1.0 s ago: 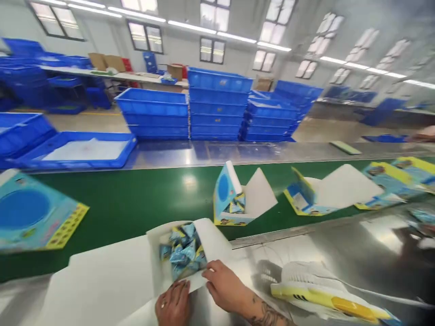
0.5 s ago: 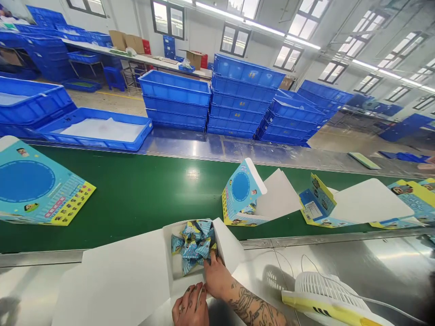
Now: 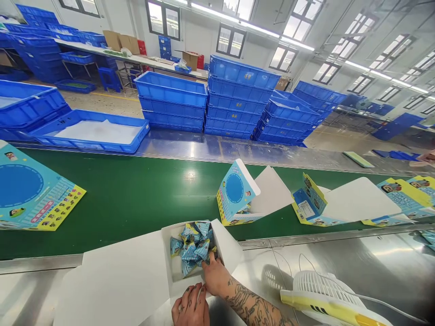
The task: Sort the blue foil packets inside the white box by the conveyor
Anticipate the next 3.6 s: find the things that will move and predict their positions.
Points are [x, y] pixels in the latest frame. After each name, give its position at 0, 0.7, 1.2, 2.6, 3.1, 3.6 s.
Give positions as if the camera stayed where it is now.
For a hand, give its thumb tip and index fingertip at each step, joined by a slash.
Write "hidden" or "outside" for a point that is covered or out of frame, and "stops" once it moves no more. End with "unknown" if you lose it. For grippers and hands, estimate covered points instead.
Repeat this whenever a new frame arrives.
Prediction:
white cardboard box: [190, 260] [184, 266] [184, 274] [176, 301] [176, 304] [174, 310]
bunch of blue foil packets: [193, 245] [188, 250] [188, 259] [181, 283] [182, 287] [177, 301]
left hand: [203, 297]/[205, 288] [185, 276]/[183, 257] unknown
right hand: [205, 286]/[205, 265] [202, 296]/[200, 272] [200, 313]/[199, 280] outside/[193, 296] outside/[196, 307] [195, 319]/[196, 309]

